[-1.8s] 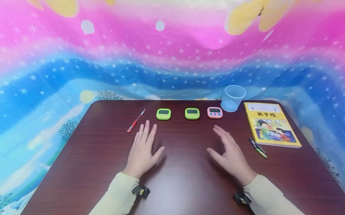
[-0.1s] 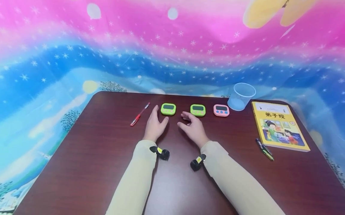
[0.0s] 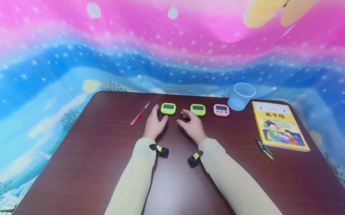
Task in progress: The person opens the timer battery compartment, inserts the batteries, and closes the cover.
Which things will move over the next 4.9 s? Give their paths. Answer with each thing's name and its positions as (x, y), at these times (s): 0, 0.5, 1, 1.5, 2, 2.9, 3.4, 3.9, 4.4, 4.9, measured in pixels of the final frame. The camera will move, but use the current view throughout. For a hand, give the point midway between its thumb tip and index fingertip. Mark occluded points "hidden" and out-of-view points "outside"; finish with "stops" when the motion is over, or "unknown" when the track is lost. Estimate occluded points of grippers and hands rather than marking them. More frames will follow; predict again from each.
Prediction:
green digital timer: (168, 109) (168, 109) (168, 110) (169, 112) (176, 118) (189, 136) (198, 150) (198, 151) (200, 151) (200, 153)
left hand: (163, 110) (164, 109) (166, 109) (167, 113) (174, 119) (188, 138) (196, 151) (197, 152) (197, 151) (200, 156)
right hand: (181, 115) (178, 112) (176, 113) (176, 114) (183, 119) (197, 139) (205, 152) stops

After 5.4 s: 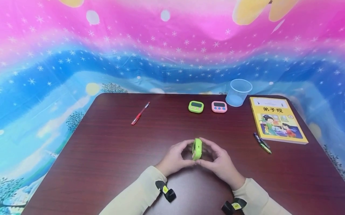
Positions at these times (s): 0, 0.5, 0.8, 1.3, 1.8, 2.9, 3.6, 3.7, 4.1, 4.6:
green digital timer: (197, 149) (198, 149) (197, 149) (196, 148) (196, 145) (197, 141) (204, 150) (204, 150) (199, 144) (197, 142)
green battery cover: hidden hidden hidden hidden (195, 152) (200, 147) (211, 150) (211, 150) (206, 141) (201, 137)
left hand: (199, 153) (200, 149) (201, 150) (198, 148) (195, 146) (196, 146) (203, 150) (203, 151) (200, 147) (197, 145)
right hand: (199, 150) (199, 151) (199, 151) (199, 151) (203, 148) (206, 144) (211, 142) (210, 142) (209, 142) (206, 142)

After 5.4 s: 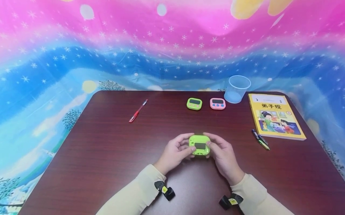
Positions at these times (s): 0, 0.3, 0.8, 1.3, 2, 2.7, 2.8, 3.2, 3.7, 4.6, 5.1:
green battery cover: (200, 139) (201, 140) (202, 142) (202, 141) (211, 134) (215, 141) (216, 142) stops
right hand: (207, 138) (204, 140) (203, 144) (204, 141) (215, 134) (219, 142) (220, 143) (219, 144) (229, 141) (265, 148) (261, 150)

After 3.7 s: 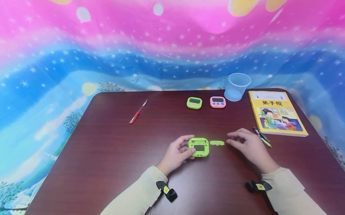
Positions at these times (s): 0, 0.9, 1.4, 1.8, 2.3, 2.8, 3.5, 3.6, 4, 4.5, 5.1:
green and black battery: (266, 143) (266, 143) (259, 146) (247, 145) (233, 141) (214, 143) (196, 142) stops
right hand: (230, 139) (267, 146) (262, 148) (251, 147) (236, 144) (216, 144) (202, 143) (203, 144) (196, 147) (199, 143) (203, 139)

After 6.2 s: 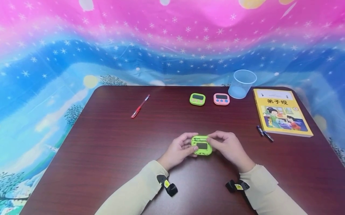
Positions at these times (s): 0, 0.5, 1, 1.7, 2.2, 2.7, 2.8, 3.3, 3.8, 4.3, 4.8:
green battery cover: hidden hidden hidden (219, 140) (216, 133) (209, 135) (207, 136) (203, 138) (202, 139) (200, 137) (199, 138)
right hand: (208, 140) (208, 143) (211, 140) (225, 140) (222, 136) (217, 136) (215, 137) (212, 137) (208, 137) (202, 137) (201, 139)

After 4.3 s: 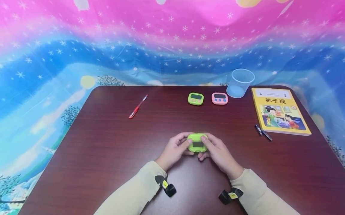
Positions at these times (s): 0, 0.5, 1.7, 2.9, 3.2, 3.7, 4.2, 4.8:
green digital timer: (198, 144) (196, 145) (196, 143) (198, 138) (197, 137) (196, 138) (195, 137) (188, 126)
left hand: (195, 137) (195, 139) (196, 138) (195, 139) (194, 137) (194, 139) (193, 137) (186, 127)
right hand: (200, 137) (199, 139) (202, 140) (203, 139) (204, 136) (203, 137) (202, 136) (195, 125)

